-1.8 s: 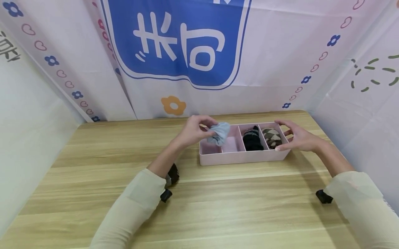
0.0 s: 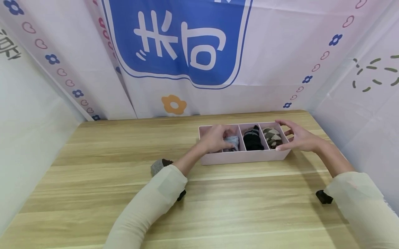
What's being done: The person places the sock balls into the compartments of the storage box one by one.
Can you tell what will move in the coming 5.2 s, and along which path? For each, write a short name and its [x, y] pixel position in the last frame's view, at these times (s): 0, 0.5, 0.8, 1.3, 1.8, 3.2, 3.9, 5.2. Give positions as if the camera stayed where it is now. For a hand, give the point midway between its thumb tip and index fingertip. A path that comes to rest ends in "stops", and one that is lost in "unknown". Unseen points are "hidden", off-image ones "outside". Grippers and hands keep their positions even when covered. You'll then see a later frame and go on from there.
left hand: [228, 140] [225, 140] [218, 140] [203, 142] [183, 145] [166, 163] [167, 169] [169, 167]

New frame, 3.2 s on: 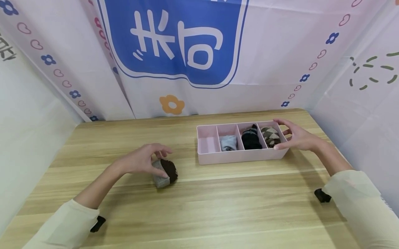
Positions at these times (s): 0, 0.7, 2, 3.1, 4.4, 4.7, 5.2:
gray and brown sock ball: [164, 173] [164, 172] [166, 170] [177, 153] [203, 136] [205, 134] [208, 137]
left hand: [164, 163] [165, 169] [167, 167] [174, 152] [199, 134] [202, 133] [204, 135]

